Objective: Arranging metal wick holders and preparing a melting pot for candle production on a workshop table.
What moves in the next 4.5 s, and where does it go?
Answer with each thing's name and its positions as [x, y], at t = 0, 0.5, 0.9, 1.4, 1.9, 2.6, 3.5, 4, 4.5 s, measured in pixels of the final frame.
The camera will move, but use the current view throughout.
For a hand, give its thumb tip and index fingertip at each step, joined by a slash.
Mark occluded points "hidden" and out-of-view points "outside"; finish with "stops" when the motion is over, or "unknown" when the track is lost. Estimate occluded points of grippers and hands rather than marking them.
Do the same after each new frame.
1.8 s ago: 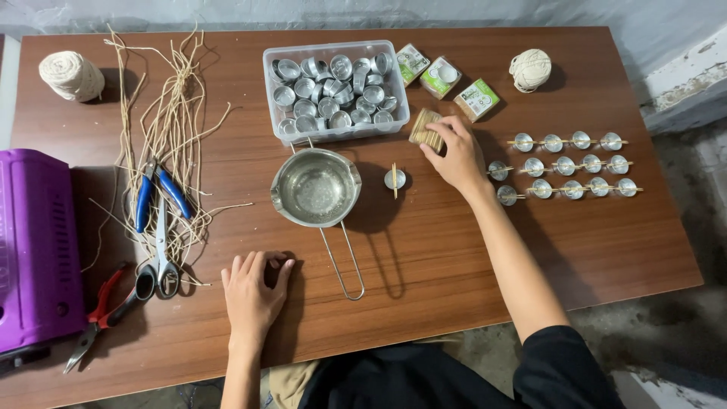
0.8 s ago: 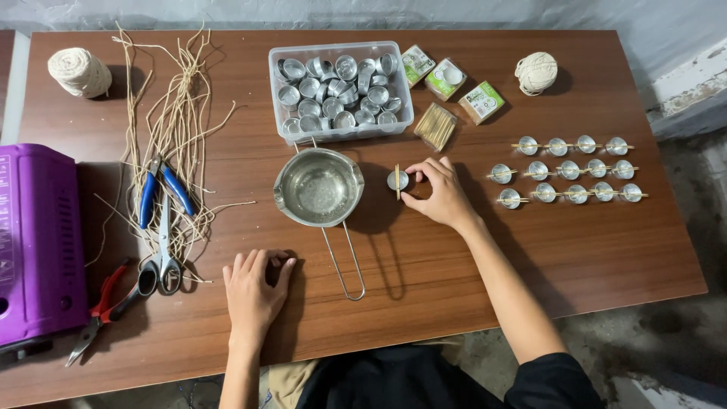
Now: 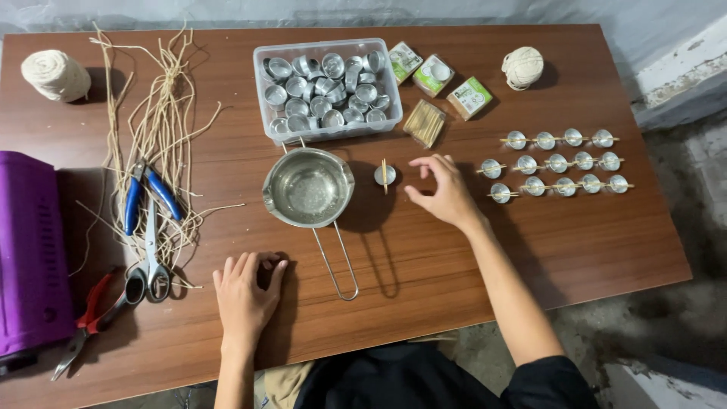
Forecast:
metal tealight cup with toothpicks: [491, 168] [491, 168] [492, 168] [452, 176] [420, 173] [413, 171] stops
right hand: [409, 188]/[412, 165] [495, 184]/[501, 156] [490, 182]/[492, 163] [454, 188]/[447, 170] [425, 185]/[411, 167] [434, 181]/[406, 154] [420, 187]/[414, 168] stops

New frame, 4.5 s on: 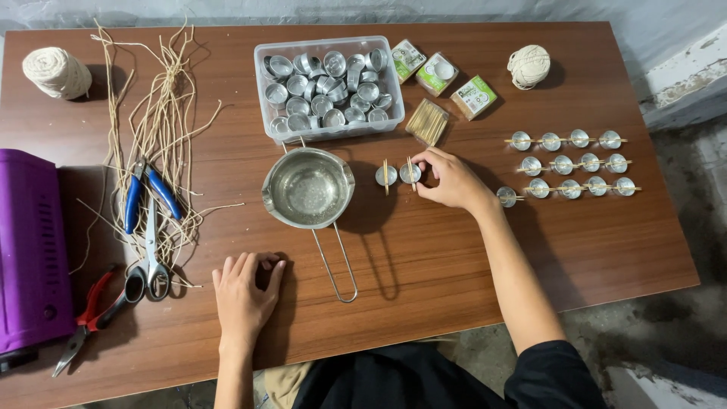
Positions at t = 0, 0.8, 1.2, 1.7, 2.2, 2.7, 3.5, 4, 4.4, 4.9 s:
steel melting pot with wire handle: [308, 189] [308, 189] [308, 189] [308, 189] [308, 189] [309, 185] [309, 188] [332, 179] [383, 160] [446, 150]
left hand: [281, 265]/[273, 265] [281, 265]/[272, 266] [280, 265]/[272, 265] [281, 264]/[273, 264] [279, 264]/[271, 265] [278, 264]/[271, 262] [344, 267]/[342, 241] [369, 264]/[364, 235] [419, 252]/[414, 223] [473, 242]/[464, 214]
right hand: [418, 188]/[412, 167] [412, 197]/[408, 160] [412, 198]/[407, 163] [411, 198]/[406, 160] [413, 192]/[411, 192] [324, 245]/[316, 252] [325, 246]/[327, 248] [349, 244]/[351, 242] [396, 228]/[397, 226] [451, 216]/[449, 215]

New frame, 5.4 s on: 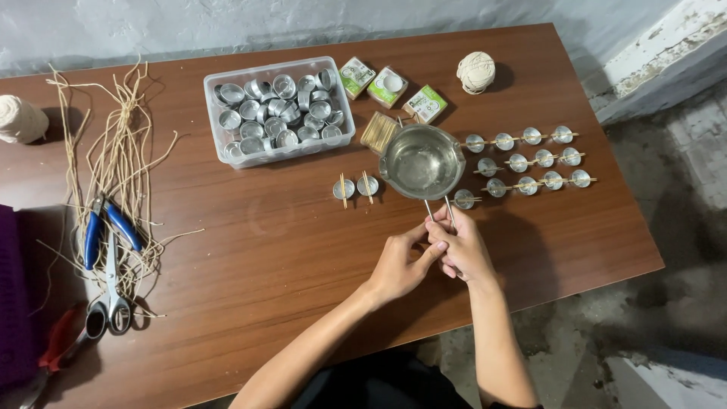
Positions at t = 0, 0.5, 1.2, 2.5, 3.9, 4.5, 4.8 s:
left hand: [449, 246]/[444, 224] [450, 249]/[442, 222] [451, 245]/[444, 220] [359, 269]/[349, 267] [255, 234]/[240, 237] stops

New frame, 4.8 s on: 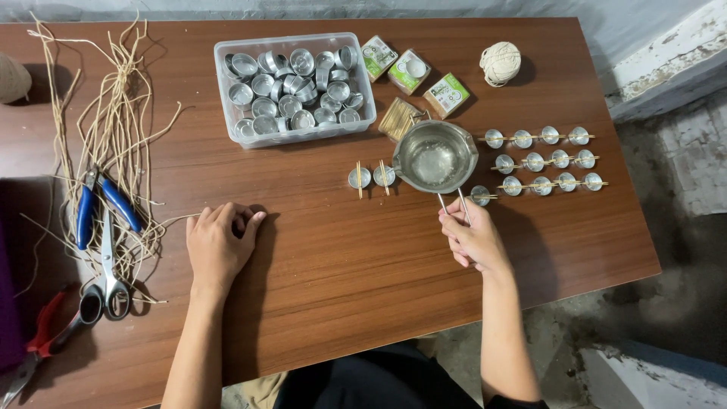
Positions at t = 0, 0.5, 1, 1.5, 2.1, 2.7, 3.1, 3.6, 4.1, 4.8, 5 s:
left hand: [261, 218]/[245, 219] [261, 218]/[246, 218] [262, 216]/[246, 218] [261, 216]/[247, 217] [261, 217]/[246, 218] [261, 216]/[245, 218] [262, 216]/[246, 217] [263, 217]/[247, 217] [313, 210]/[301, 209] [335, 175]/[324, 182] [340, 179]/[327, 185]

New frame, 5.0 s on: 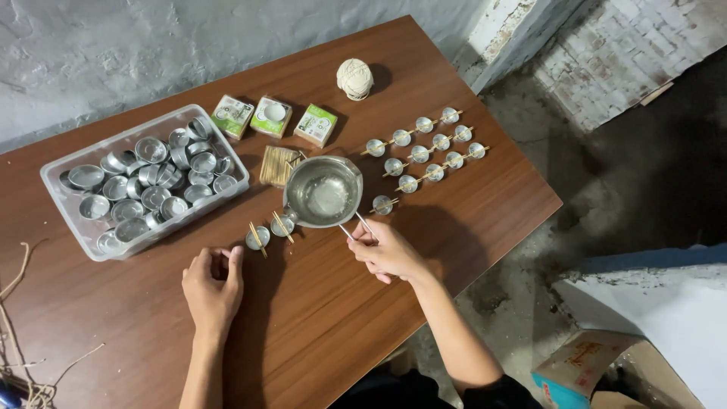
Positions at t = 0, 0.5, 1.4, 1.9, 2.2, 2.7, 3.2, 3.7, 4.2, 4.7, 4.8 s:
right hand: [351, 247]/[351, 243] [352, 244]/[352, 240] [350, 245]/[352, 240] [350, 244]/[350, 241] [349, 244]/[350, 241] [347, 241]/[350, 240] [345, 237]/[349, 238] [341, 239]/[345, 239] [343, 243]/[343, 240] [394, 224]/[388, 228] [397, 230]/[397, 217]

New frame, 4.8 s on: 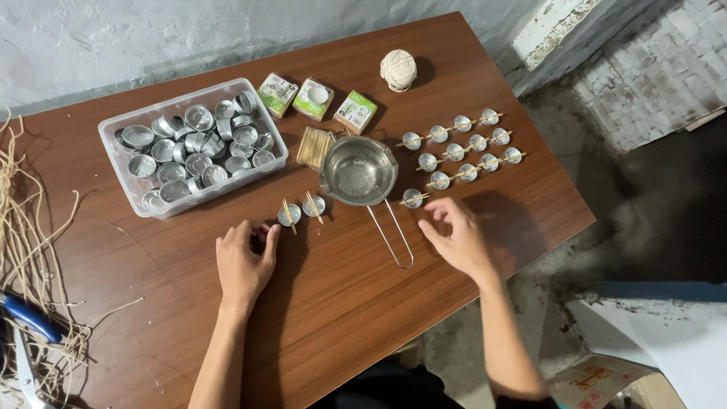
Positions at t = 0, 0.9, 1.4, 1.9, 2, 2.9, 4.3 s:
metal tealight cup with toothpicks: [412, 199] [425, 204] [309, 254] [249, 236] [245, 235] [243, 231] [241, 230]
left hand: [277, 227]/[266, 235] [254, 270]/[247, 265] [238, 299]/[233, 290] [220, 285]/[217, 276] [219, 274]/[213, 264] [248, 248]/[222, 233] [247, 249]/[222, 234]
right hand: [425, 222]/[425, 210] [426, 219]/[421, 196] [321, 265]/[303, 243] [264, 247]/[246, 223] [260, 244]/[239, 224] [262, 228]/[240, 214] [233, 241]/[231, 203]

